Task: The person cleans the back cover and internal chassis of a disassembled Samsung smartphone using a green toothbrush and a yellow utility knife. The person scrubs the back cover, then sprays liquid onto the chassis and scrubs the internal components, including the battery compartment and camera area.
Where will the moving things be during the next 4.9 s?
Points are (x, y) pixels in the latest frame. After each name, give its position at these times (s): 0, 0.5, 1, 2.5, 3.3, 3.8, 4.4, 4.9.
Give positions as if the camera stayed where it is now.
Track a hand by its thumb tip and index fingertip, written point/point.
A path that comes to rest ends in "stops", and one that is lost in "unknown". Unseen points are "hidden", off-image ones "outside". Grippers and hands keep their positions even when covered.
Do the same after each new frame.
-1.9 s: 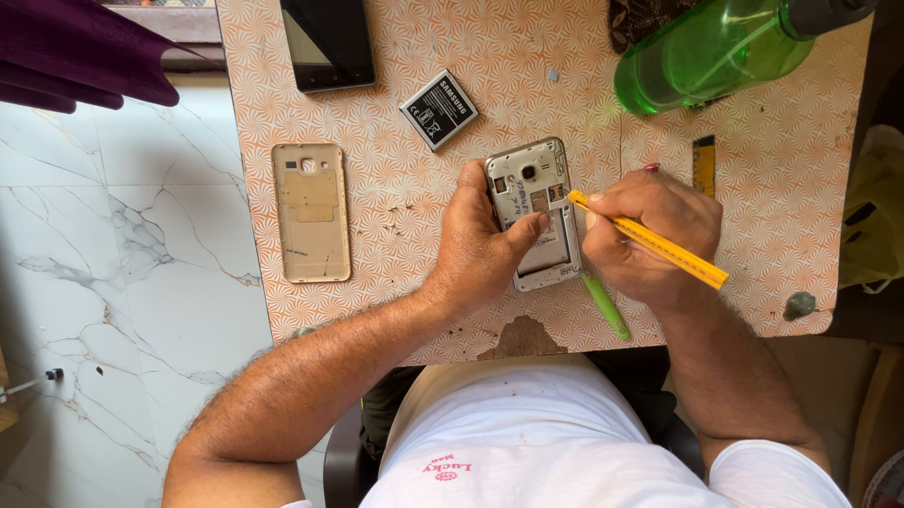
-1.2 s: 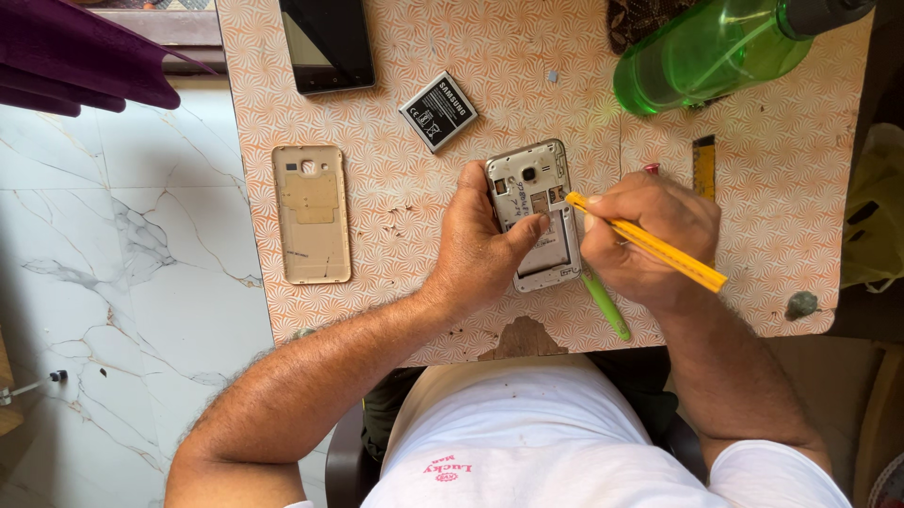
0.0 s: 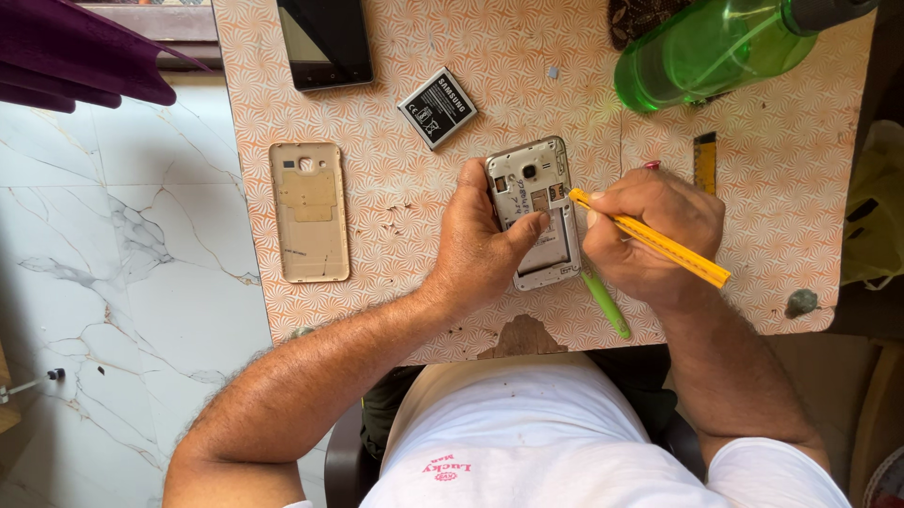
left hand: (545, 215)/(518, 175) (545, 216)/(518, 176) (546, 216)/(519, 178) (547, 215)/(519, 176) (545, 219)/(521, 174) (517, 224)/(520, 168) stops
right hand: (596, 202)/(606, 200) (596, 201)/(608, 200) (596, 202)/(608, 201) (598, 204)/(609, 202) (592, 201)/(605, 198) (595, 210)/(600, 211) (608, 204)/(631, 194) (617, 200)/(636, 189)

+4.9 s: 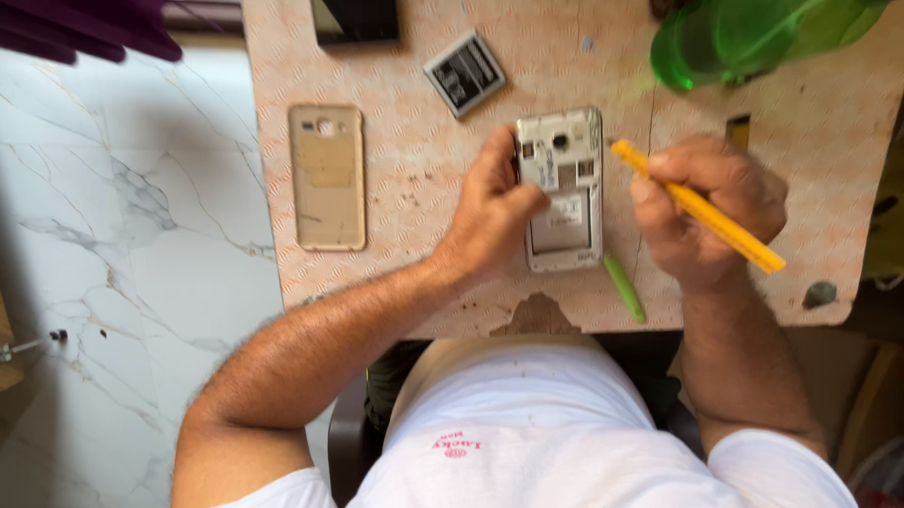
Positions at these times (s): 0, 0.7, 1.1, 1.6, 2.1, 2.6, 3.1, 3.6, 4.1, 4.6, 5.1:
opened Samsung smartphone chassis: (561, 189) (557, 174) (559, 168) (543, 161) (524, 153) (488, 119) (536, 170) (549, 184) (553, 192) (557, 196) (539, 180)
yellow utility knife: (696, 206) (730, 214) (744, 219) (751, 200) (754, 235) (648, 167) stops
green toothbrush: (612, 264) (612, 264) (612, 264) (612, 264) (612, 264) (612, 264) (701, 230) (658, 182) (660, 197) (667, 187) (670, 210)
left hand: (536, 193)/(545, 136) (521, 193)/(540, 120) (522, 194)/(542, 122) (510, 166)/(527, 115) (537, 147)/(509, 108) (502, 109)/(468, 54) (536, 158)/(558, 103) (555, 183)/(565, 123) (540, 131)/(581, 128) (522, 129)/(590, 137) (526, 129)/(567, 108)
right hand: (643, 171)/(664, 158) (673, 190)/(690, 174) (679, 200)/(696, 186) (698, 167)/(729, 156) (721, 211)/(718, 201) (636, 200)/(647, 183) (672, 234)/(706, 203) (678, 184)/(660, 172) (676, 186)/(669, 180) (675, 184)/(659, 181) (663, 221)/(681, 214)

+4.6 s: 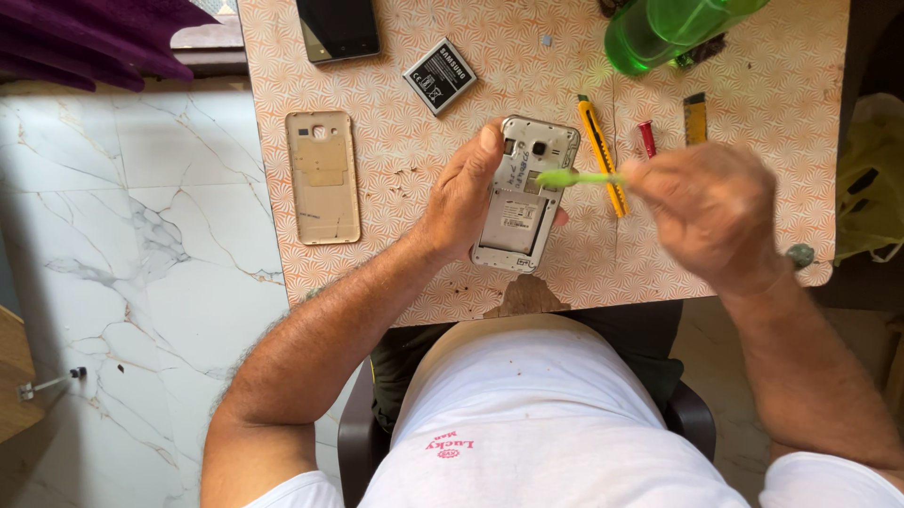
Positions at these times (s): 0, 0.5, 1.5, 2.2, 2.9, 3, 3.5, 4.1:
opened Samsung smartphone chassis: (527, 193) (509, 181) (531, 210) (538, 215) stops
yellow utility knife: (603, 155) (603, 155) (619, 146) (597, 224) (582, 219) (585, 217) (576, 217) (564, 220)
green toothbrush: (621, 178) (631, 201) (555, 138) stops
left hand: (488, 135)/(551, 142) (492, 135)/(528, 119) (503, 157)/(549, 150) (520, 164)/(546, 167) (521, 170)/(536, 179) (520, 170)/(537, 178) (521, 169)/(538, 172) (521, 171)/(537, 180)
right hand: (631, 177)/(616, 175) (628, 214)/(643, 205) (632, 158)/(642, 149) (619, 235)/(604, 212) (567, 206)/(572, 201) (569, 205)/(573, 199) (564, 204)/(567, 202) (553, 214)/(559, 204)

